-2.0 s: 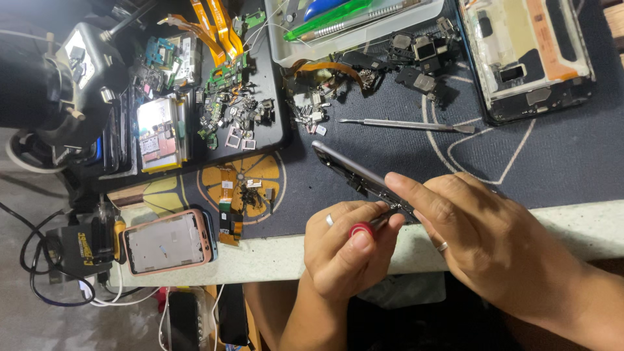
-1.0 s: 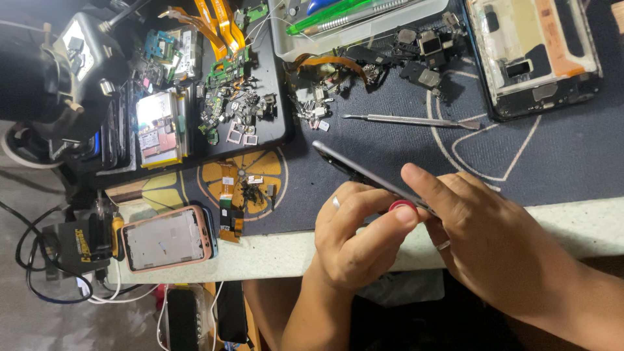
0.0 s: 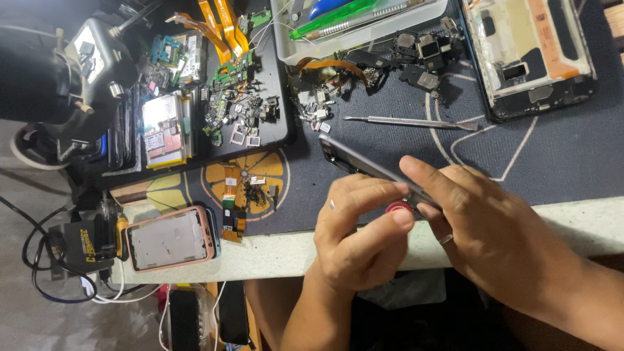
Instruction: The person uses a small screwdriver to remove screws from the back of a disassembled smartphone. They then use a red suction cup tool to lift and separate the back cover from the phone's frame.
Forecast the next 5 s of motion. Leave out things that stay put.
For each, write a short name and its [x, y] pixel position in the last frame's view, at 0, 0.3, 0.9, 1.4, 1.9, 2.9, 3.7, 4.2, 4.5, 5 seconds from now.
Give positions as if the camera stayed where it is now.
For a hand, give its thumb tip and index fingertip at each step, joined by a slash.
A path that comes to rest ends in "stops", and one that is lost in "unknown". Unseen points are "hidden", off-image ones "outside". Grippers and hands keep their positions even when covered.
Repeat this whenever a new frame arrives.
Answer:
gray smartphone back housing: [378, 173] [378, 175] [379, 179] [379, 179] [381, 178] [400, 167] [400, 170] [398, 168] [400, 172] [392, 173]
small screwdriver with red cap: [399, 209] [390, 207] [383, 208] [376, 206] [376, 204] [334, 180] [349, 175] [345, 174] [313, 209] [366, 234]
left hand: [402, 218]/[400, 213] [404, 210]/[396, 207] [413, 212]/[392, 209] [411, 208]/[376, 205] [406, 211]/[375, 209] [328, 177]/[273, 161] [361, 172]/[308, 154] [362, 172]/[306, 154] [324, 206]/[265, 209] [390, 222]/[345, 238]
right hand: [424, 217]/[413, 159] [422, 217]/[410, 162] [421, 215]/[406, 163] [423, 216]/[406, 162] [426, 215]/[407, 161] [442, 210]/[421, 193] [423, 203]/[416, 185] [413, 221]/[402, 177] [441, 226]/[407, 164] [444, 220]/[400, 165]

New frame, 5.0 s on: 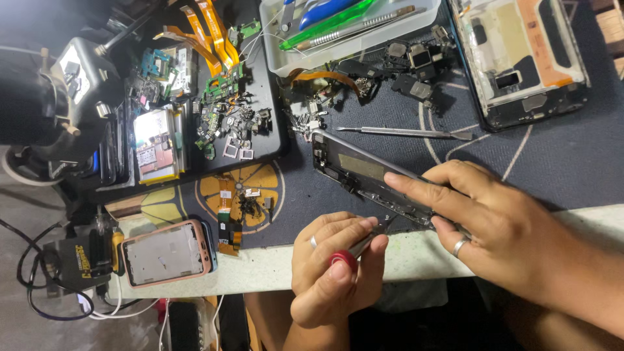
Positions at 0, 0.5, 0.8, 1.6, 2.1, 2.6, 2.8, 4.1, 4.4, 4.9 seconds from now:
gray smartphone back housing: [385, 183] [376, 182] [374, 181] [361, 191] [362, 192] [369, 190] [362, 187] [363, 170] stops
small screwdriver with red cap: [360, 248] [366, 242] [368, 241] [413, 243] [407, 235] [406, 237] [420, 230] [386, 207] [382, 208] [380, 205]
left hand: [383, 234]/[338, 253] [391, 228]/[357, 241] [390, 228]/[356, 240] [430, 259]/[422, 248] [421, 233]/[417, 233] [430, 236]/[410, 237] [428, 233]/[425, 234] [396, 212]/[386, 220] [393, 211]/[379, 218] [392, 209]/[381, 213]
right hand: [437, 229]/[393, 176] [438, 227]/[392, 179] [441, 230]/[391, 183] [438, 243]/[410, 178] [435, 241]/[403, 174] [438, 237]/[408, 171] [434, 239]/[404, 170] [418, 210]/[383, 163] [418, 214]/[382, 168] [421, 210]/[386, 158]

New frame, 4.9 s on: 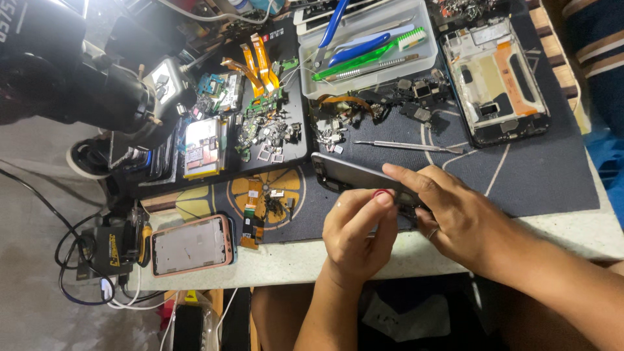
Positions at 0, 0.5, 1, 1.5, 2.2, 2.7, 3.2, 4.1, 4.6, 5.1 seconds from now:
gray smartphone back housing: [369, 178] [376, 182] [384, 181] [387, 183] [387, 189] [383, 194] [373, 207] [369, 211] stops
small screwdriver with red cap: [382, 195] [355, 195] [339, 187] [346, 184] [361, 187] [331, 220] [327, 267] [336, 273] [330, 267] [341, 273]
left hand: [392, 204]/[383, 195] [368, 194]/[332, 189] [328, 181]/[293, 168] [342, 181]/[307, 165] [370, 188]/[333, 166] [332, 210]/[309, 176] [329, 275]/[292, 275] [342, 274]/[320, 285] [340, 267]/[309, 281] [354, 276]/[323, 284]
right hand: [415, 215]/[388, 166] [416, 214]/[395, 165] [428, 217]/[406, 202] [410, 209]/[406, 199] [410, 209]/[400, 199] [426, 219]/[401, 178] [412, 233]/[387, 184] [408, 240]/[383, 193] [409, 238]/[388, 191] [409, 239]/[388, 193]

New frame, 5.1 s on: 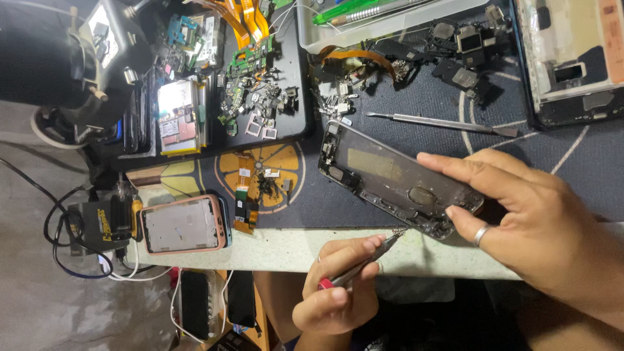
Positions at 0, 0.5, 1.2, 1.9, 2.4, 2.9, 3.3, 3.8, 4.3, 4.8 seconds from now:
gray smartphone back housing: [399, 180] [395, 187] [387, 194] [378, 157] [379, 149] stops
small screwdriver with red cap: [359, 264] [363, 268] [367, 270] [374, 216] [370, 168] [373, 172] [376, 170] [374, 169] [383, 165] [427, 170]
left hand: [374, 265]/[336, 281] [375, 266]/[339, 290] [382, 264]/[368, 260] [396, 217]/[340, 227] [392, 175]/[345, 171] [395, 177]/[352, 174] [396, 176]/[355, 170] [393, 175]/[354, 170] [403, 171]/[368, 160] [425, 178]/[424, 168]
right hand: [446, 216]/[424, 157] [445, 228]/[418, 173] [445, 233]/[414, 189] [446, 175]/[447, 144] [441, 170]/[440, 136] [438, 171]/[438, 137] [437, 171]/[438, 139] [440, 171]/[439, 137] stops

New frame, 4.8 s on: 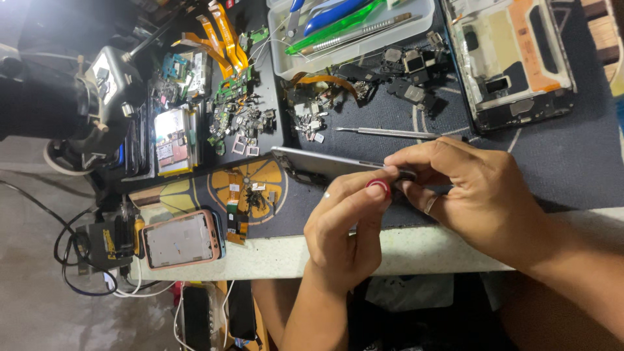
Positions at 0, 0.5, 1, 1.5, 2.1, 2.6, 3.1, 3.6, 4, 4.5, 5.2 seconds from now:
small screwdriver with red cap: [379, 187] [362, 180] [328, 184] [342, 193] [343, 190] [344, 187] [347, 185] [358, 171] [369, 165] [358, 166] [360, 162]
left hand: [383, 194]/[371, 186] [383, 185]/[354, 180] [341, 187]/[297, 183] [365, 196]/[320, 191] [366, 193]/[324, 189] [368, 190]/[326, 186] [371, 190]/[331, 184] [379, 179]/[350, 168] [391, 175]/[363, 160] [380, 172]/[345, 161] [381, 172]/[349, 157]

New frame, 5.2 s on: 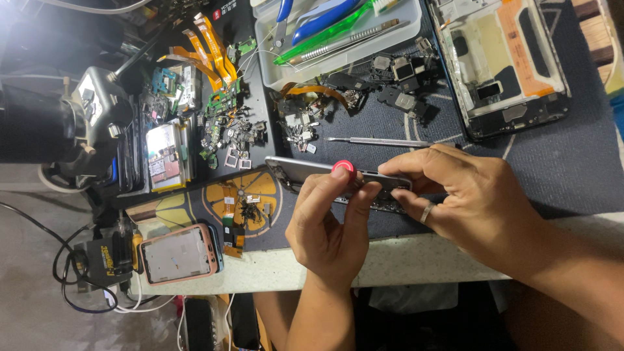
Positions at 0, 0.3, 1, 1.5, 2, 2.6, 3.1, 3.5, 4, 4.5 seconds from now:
gray smartphone back housing: [331, 179] [332, 180] [330, 180] [332, 180] [333, 180] [332, 178] [329, 176] [325, 175] [323, 172] [300, 173]
small screwdriver with red cap: [349, 175] [350, 176] [349, 173] [346, 177] [346, 176] [351, 174] [358, 173] [368, 178] [375, 172] [373, 165]
left hand: [372, 183]/[337, 172] [370, 183]/[336, 172] [365, 182]/[339, 168] [366, 184]/[335, 175] [366, 184]/[336, 173] [370, 182]/[342, 171] [372, 186]/[348, 171] [397, 185]/[361, 172] [383, 185]/[370, 175] [391, 183]/[369, 170]

